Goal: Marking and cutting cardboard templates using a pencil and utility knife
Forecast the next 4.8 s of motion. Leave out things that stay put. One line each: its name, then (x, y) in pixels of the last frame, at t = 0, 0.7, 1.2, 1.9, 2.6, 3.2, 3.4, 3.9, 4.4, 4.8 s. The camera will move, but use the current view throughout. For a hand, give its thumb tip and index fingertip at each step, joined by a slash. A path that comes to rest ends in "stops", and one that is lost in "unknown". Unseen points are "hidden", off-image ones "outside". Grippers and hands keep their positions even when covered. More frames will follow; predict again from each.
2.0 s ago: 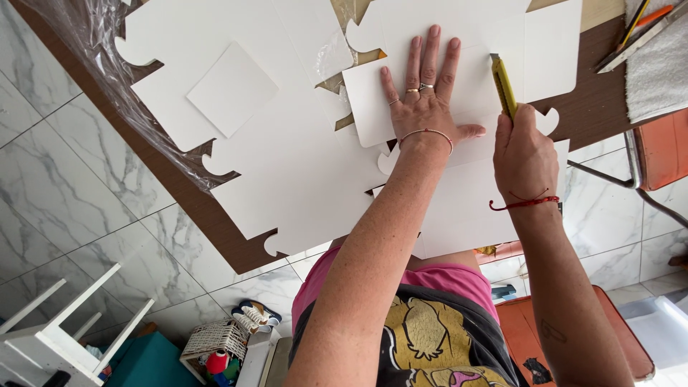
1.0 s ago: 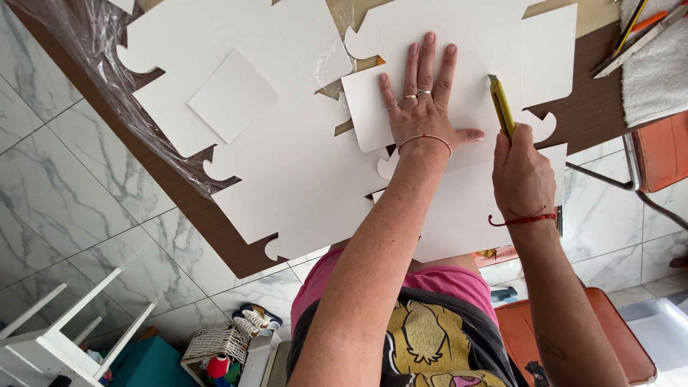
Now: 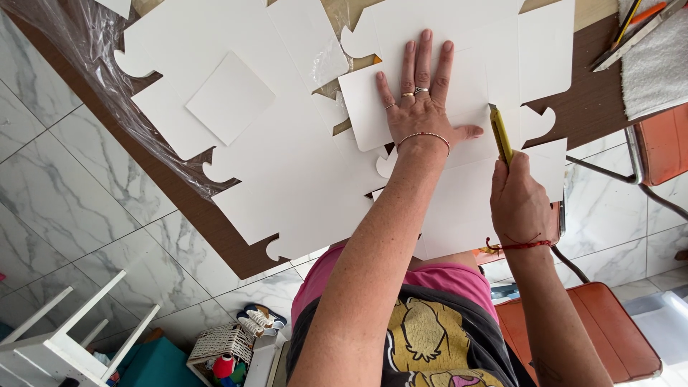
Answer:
yellow utility knife: (501, 135) (590, 123) (611, 128) (596, 172) (516, 214) (468, 130) (464, 124) (462, 119) (458, 117) (456, 117)
white cardboard box template: (471, 114) (462, 118) (482, 127) (488, 150) (372, 146) (362, 146) (363, 144) (361, 143) (356, 139) (352, 135)
left hand: (481, 134)/(446, 45) (464, 136)/(434, 67) (402, 181)/(389, 167) (387, 191)/(367, 174) (300, 92)/(309, 69) (422, 190)/(417, 98) stops
right hand: (501, 165)/(510, 170) (584, 150)/(573, 159) (604, 151)/(574, 153) (583, 191)/(573, 181) (503, 241)/(491, 235) (466, 157)/(482, 121) (464, 150)/(472, 117) (460, 148)/(473, 118) (453, 147)/(459, 144) (455, 145)/(460, 145)

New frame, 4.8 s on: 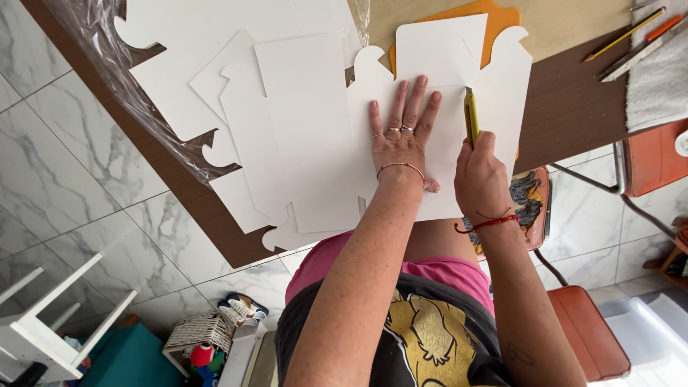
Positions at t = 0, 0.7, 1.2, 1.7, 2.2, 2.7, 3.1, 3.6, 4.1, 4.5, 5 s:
yellow utility knife: (471, 118) (467, 125) (465, 132) (464, 144) (463, 157) (462, 165) (462, 173) (462, 182) (461, 188) (461, 190) (581, 130)
left hand: (433, 188)/(435, 93) (427, 193)/(435, 97) (427, 193)/(433, 96) (429, 196)/(434, 97) (431, 197)/(433, 96) (433, 196)/(434, 96) (434, 195)/(434, 96) (433, 195)/(435, 96) (433, 195)/(433, 96) (434, 196)/(434, 96) (397, 194)/(396, 160)
right hand: (468, 146)/(472, 147) (462, 151)/(469, 162) (460, 158)/(469, 169) (459, 169)/(468, 179) (458, 184)/(466, 192) (457, 192)/(464, 199) (455, 199)/(464, 205) (455, 208)/(464, 212) (455, 214)/(463, 219) (455, 216)/(463, 220) (560, 161)/(554, 163)

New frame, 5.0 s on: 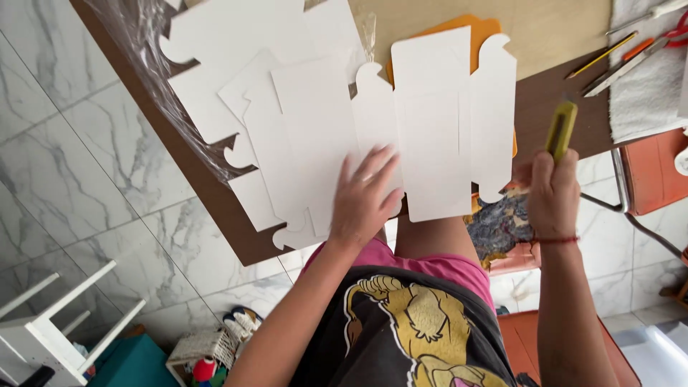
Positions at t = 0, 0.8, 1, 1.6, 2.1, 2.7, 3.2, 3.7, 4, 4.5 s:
yellow utility knife: (560, 131) (534, 83) (514, 98) (490, 187) (497, 184) (464, 133) (459, 130) (456, 129) (458, 130) (460, 134)
white cardboard box template: (376, 140) (379, 144) (380, 146) (463, 58) (387, 94) (383, 100) stops
left hand: (398, 188)/(396, 156) (309, 174)/(288, 171) (319, 173)/(301, 170) (363, 192)/(354, 209) (424, 174)/(424, 125) (427, 168)/(427, 117) (427, 165)/(434, 114) (427, 165)/(436, 108) stops
right hand: (544, 158)/(539, 162) (531, 107)/(521, 107) (514, 122)/(515, 115) (485, 196)/(479, 184) (491, 205)/(487, 198) (470, 156)/(474, 144) (464, 154)/(469, 142) (461, 156)/(469, 153) (463, 154)/(473, 160) (466, 159)/(476, 163)

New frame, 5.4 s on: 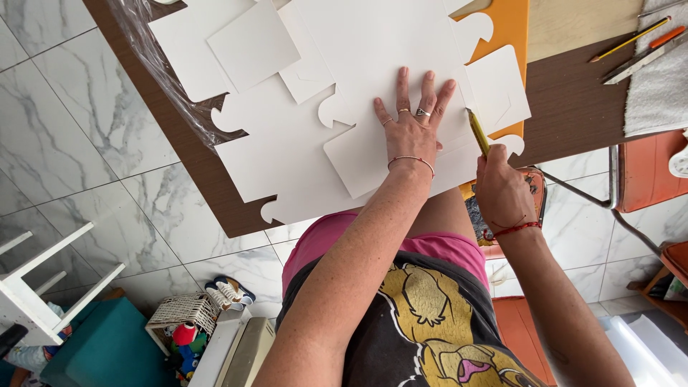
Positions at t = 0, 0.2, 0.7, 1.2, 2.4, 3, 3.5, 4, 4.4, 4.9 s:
yellow utility knife: (478, 133) (480, 139) (484, 152) (484, 157) (627, 161) (500, 204) (493, 188) (473, 93) (467, 90) (466, 91)
white cardboard box template: (389, 70) (388, 70) (388, 71) (388, 72) (437, 90) (556, 81) (508, 75) (499, 72) stops
left hand: (438, 143)/(451, 84) (438, 143)/(450, 84) (437, 145)/(450, 85) (438, 145)/(450, 85) (346, 184)/(338, 190) (436, 15)/outside (430, 135)/(416, 77) (444, 141)/(429, 67) stops
right hand: (480, 161)/(492, 168) (483, 166)/(492, 173) (486, 177)/(495, 184) (487, 182)/(497, 189) (557, 168)/(570, 178) (479, 208)/(487, 219) (458, 194)/(468, 197) (475, 128)/(484, 91) (472, 122)/(478, 89) (471, 122)/(477, 89)

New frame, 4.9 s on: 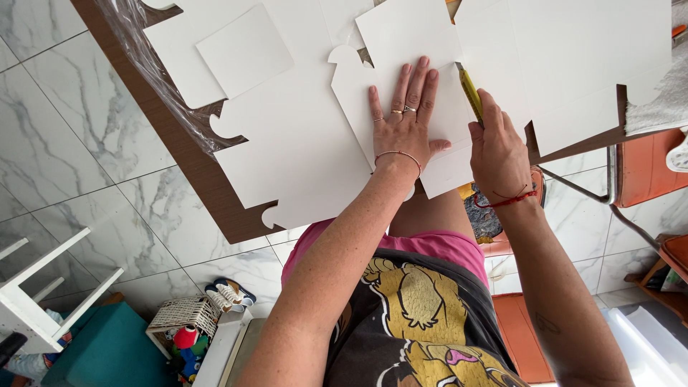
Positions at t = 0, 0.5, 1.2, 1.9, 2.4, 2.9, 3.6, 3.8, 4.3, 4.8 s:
yellow utility knife: (471, 95) (468, 91) (469, 97) (473, 109) (476, 124) (482, 140) (486, 159) (487, 161) (490, 166) (519, 97)
white cardboard box template: (501, 73) (500, 71) (499, 71) (498, 72) (498, 75) (500, 79) (501, 79) (501, 78) (505, 74) (522, 70)
left hand: (449, 143)/(432, 72) (451, 142)/(433, 71) (452, 143)/(434, 70) (452, 144)/(434, 72) (452, 144)/(433, 72) (453, 145)/(434, 72) (453, 145)/(433, 72) (452, 144)/(433, 72) (452, 146)/(433, 70) (409, 117)/(410, 79)
right hand: (476, 126)/(481, 93) (472, 126)/(477, 113) (474, 131)/(483, 130) (476, 142)/(487, 142) (479, 158)/(490, 158) (484, 172)/(491, 166) (488, 189)/(495, 188) (489, 190)/(497, 191) (492, 193)/(499, 200) (484, 124)/(499, 125)

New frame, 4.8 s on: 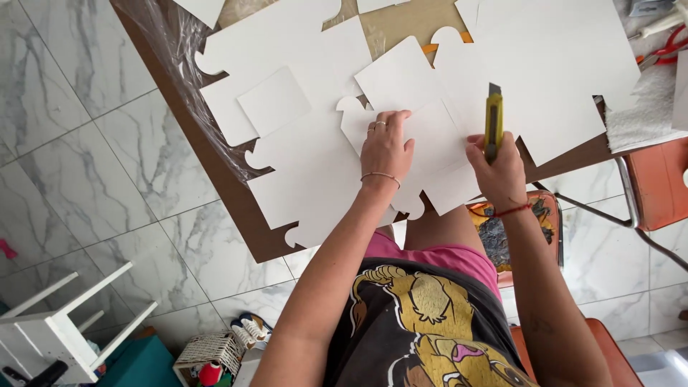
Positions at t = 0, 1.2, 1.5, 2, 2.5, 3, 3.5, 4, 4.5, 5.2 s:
yellow utility knife: (493, 123) (491, 107) (474, 105) stops
left hand: (409, 145)/(406, 115) (408, 160)/(408, 109) (409, 158)/(410, 110) (408, 157)/(410, 107) (408, 156)/(409, 108) (408, 154)/(409, 107) (401, 145)/(427, 82) (407, 151)/(413, 79) stops
right hand: (468, 146)/(481, 146) (454, 140)/(473, 135) (444, 135)/(463, 134) (444, 137)/(464, 130) (442, 136)/(465, 130) (441, 137)/(460, 130) (451, 124)/(455, 123) (449, 126)/(458, 128) stops

